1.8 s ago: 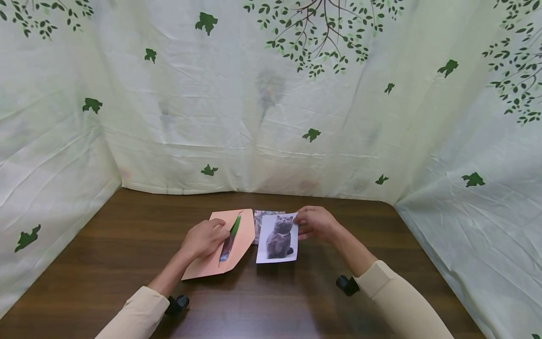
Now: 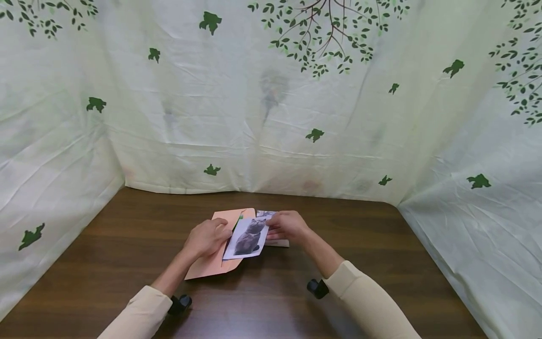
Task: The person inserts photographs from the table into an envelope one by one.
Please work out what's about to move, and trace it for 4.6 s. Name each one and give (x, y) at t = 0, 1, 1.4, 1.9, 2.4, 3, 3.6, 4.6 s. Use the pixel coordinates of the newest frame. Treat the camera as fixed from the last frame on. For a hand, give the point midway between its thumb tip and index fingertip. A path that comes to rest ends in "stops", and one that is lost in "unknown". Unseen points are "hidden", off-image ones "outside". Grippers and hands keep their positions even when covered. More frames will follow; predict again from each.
gray cat photo with white background: (247, 237) (243, 234) (241, 234) (238, 236) (236, 236) stops
right hand: (259, 222) (250, 216) (248, 215) (242, 218) (236, 219) (233, 221) stops

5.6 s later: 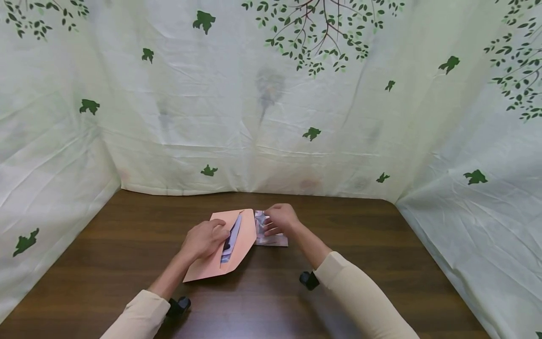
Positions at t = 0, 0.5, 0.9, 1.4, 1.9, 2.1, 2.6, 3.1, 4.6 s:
right hand: (256, 213) (270, 213) (279, 219) (281, 222) (282, 221) (282, 221) (281, 220) (277, 221) (266, 219)

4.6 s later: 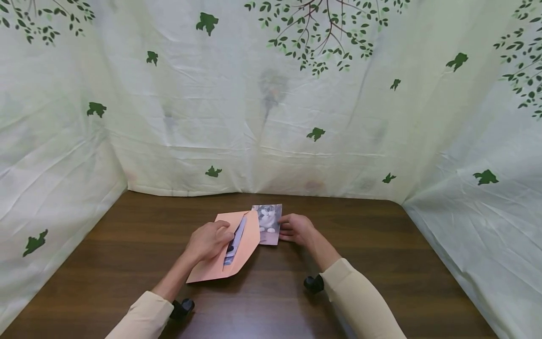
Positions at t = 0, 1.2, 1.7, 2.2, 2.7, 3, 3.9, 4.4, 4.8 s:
purple-gray pet photo: (268, 224) (279, 221) (284, 216) (276, 220) (265, 230) (262, 232) (246, 235) (243, 234) (241, 235)
right hand: (271, 220) (286, 213) (291, 208) (282, 212) (270, 220) (267, 221) (251, 226) (245, 224) (241, 225)

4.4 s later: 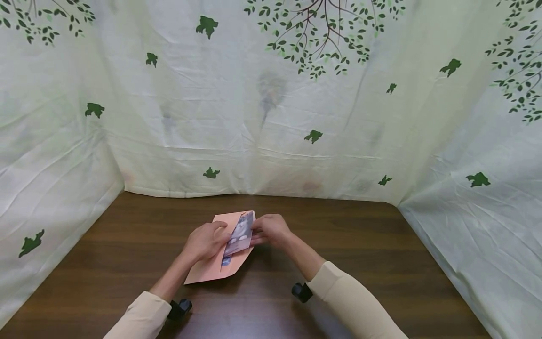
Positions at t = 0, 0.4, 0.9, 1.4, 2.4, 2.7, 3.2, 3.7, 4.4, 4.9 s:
peach paper envelope: (221, 248) (222, 248) (222, 248) (223, 247) (223, 248) (223, 248) (223, 248) (224, 247) (229, 245) (238, 241)
left hand: (220, 231) (220, 230) (220, 230) (220, 230) (220, 229) (220, 230) (221, 230) (221, 231) (225, 228) (233, 225)
right hand: (243, 225) (239, 226) (235, 228) (231, 229) (229, 231) (229, 231) (234, 230) (256, 226) (284, 228) (292, 229)

